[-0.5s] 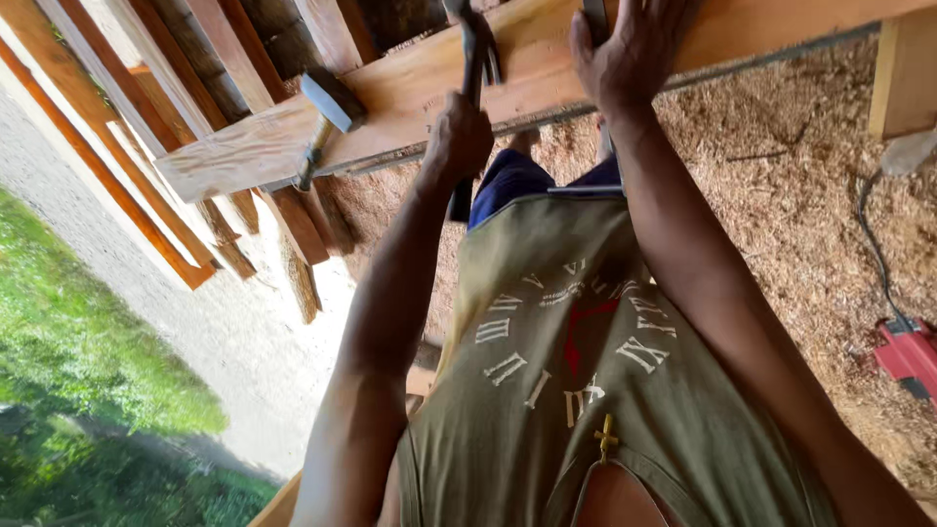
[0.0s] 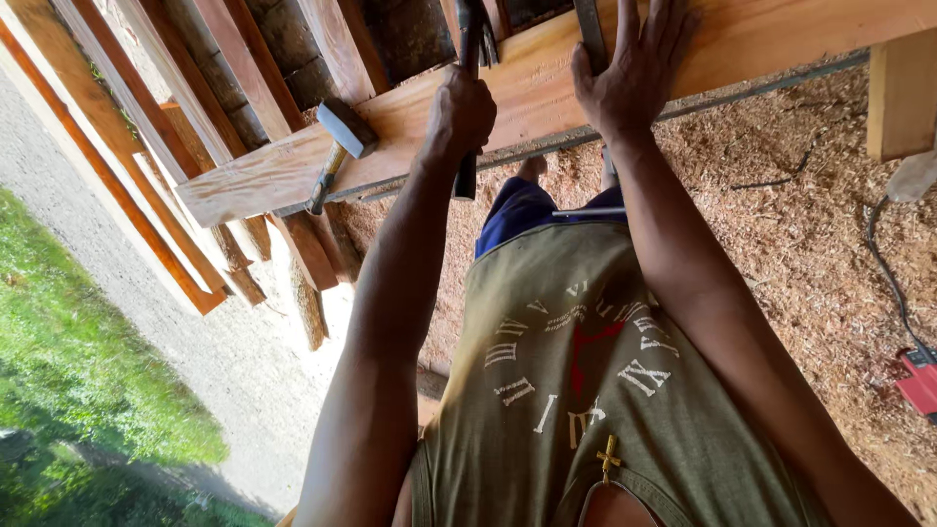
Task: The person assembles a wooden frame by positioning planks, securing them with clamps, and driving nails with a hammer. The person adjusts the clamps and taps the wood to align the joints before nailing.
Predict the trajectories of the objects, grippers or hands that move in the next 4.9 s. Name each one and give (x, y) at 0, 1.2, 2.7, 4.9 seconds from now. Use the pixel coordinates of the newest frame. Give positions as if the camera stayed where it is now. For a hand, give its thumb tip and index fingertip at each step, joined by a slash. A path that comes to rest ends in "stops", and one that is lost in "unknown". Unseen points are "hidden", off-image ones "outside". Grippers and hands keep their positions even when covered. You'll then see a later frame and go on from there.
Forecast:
black claw hammer: (467, 85) (468, 104) (414, 72) (470, 123)
left hand: (475, 76)/(461, 85) (483, 113)/(471, 121) (436, 84)/(425, 68) (489, 128)/(474, 131)
right hand: (587, 55)/outside (576, 45)/outside (626, 59)/outside (637, 19)/outside

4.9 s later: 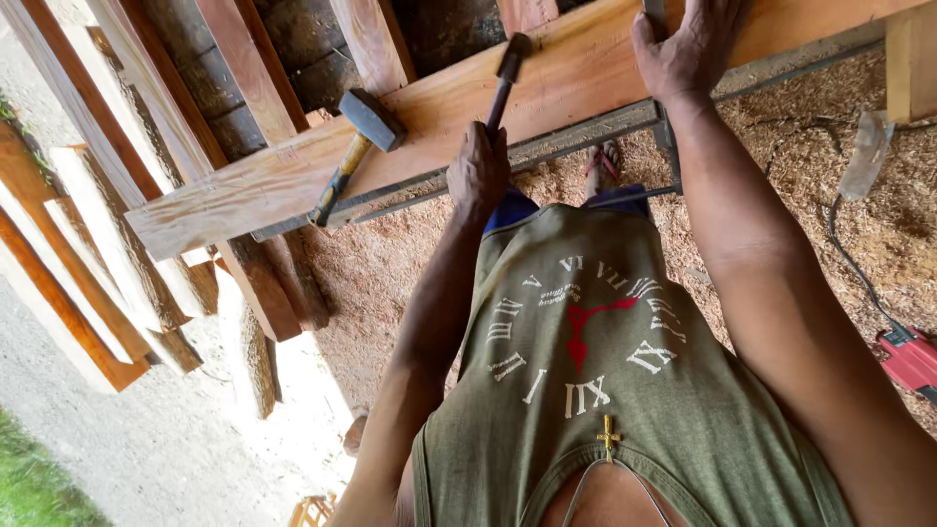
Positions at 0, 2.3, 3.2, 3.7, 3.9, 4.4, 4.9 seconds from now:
black claw hammer: (495, 117) (456, 115) (461, 113) (452, 105) (417, 99) stops
left hand: (507, 128)/(489, 133) (455, 141)/(436, 120) (451, 138)/(453, 106) (474, 129)/(462, 91) outside outside outside
right hand: (651, 20)/outside outside outside outside outside outside outside

